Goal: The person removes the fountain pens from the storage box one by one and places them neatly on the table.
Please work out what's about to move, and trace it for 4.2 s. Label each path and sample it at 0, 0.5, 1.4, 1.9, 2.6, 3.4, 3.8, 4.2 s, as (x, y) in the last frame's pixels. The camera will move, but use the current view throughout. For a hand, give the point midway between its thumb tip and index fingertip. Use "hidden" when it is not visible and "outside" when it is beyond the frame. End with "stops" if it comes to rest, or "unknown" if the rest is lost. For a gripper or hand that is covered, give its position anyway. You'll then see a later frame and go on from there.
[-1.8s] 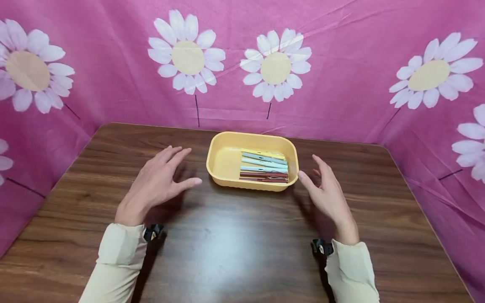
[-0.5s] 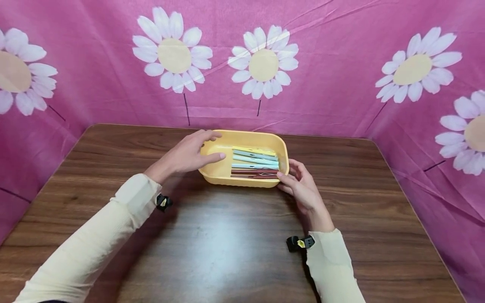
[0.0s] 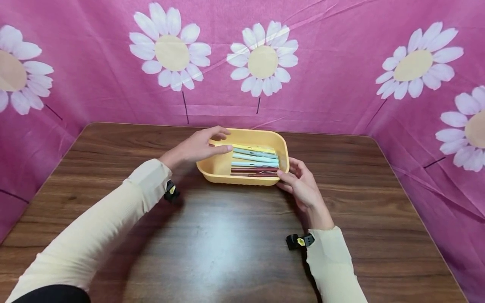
yellow fountain pen: (254, 147) (254, 147) (257, 150) (256, 148) (255, 146) (239, 137) (232, 135) (214, 133)
left hand: (236, 142) (246, 143) (249, 156) (251, 147) (249, 144) (231, 137) (221, 135) (204, 132)

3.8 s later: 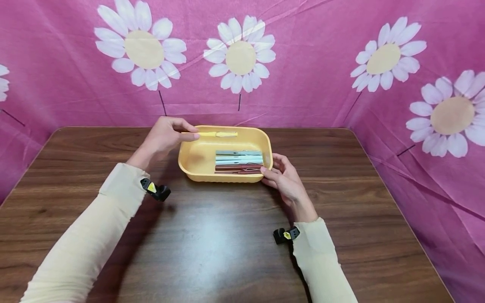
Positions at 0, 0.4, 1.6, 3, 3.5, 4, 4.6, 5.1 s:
yellow fountain pen: (212, 134) (193, 132) (144, 143) (142, 151) (140, 151) (140, 151) (138, 155) (136, 156)
left hand: (201, 134) (183, 132) (132, 143) (129, 153) (127, 150) (124, 149) (124, 146) (131, 139)

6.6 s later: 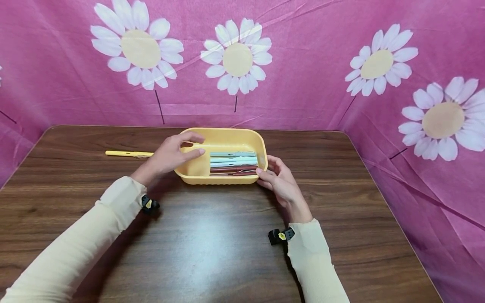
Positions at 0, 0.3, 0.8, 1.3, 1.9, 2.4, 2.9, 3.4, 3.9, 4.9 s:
gray-green fountain pen: (233, 154) (233, 154) (233, 154) (233, 154) (233, 154) (234, 154) (233, 153) (230, 150) (222, 143) (189, 147)
left hand: (206, 145) (211, 145) (220, 146) (223, 146) (230, 151) (226, 156) (225, 158) (223, 154) (212, 144) (175, 149)

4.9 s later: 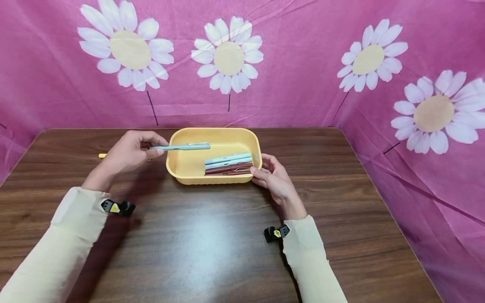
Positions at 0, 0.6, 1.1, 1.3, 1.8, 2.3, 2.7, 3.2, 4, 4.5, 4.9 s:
gray-green fountain pen: (180, 147) (154, 148) (131, 152) (124, 152) (116, 160) (118, 161) (118, 158) (120, 157) (95, 150) stops
left hand: (167, 149) (143, 154) (121, 157) (115, 158) (107, 164) (108, 165) (108, 163) (109, 163) (125, 146) (193, 143) (214, 153)

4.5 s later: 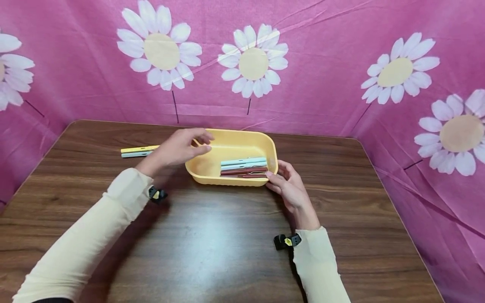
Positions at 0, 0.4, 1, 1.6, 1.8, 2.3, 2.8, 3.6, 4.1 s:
pale blue fountain pen: (243, 161) (243, 161) (243, 161) (243, 161) (243, 160) (236, 147) (222, 140) (189, 142) (171, 143)
left hand: (214, 145) (233, 156) (240, 162) (241, 164) (240, 162) (231, 147) (217, 140) (186, 143) (168, 145)

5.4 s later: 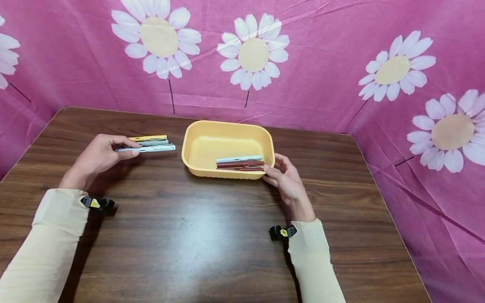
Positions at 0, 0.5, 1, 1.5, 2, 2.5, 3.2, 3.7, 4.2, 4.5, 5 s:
left hand: (140, 150) (138, 153) (137, 151) (137, 151) (136, 149) (142, 139) (195, 146) (219, 155) (229, 162) (231, 163) (226, 155)

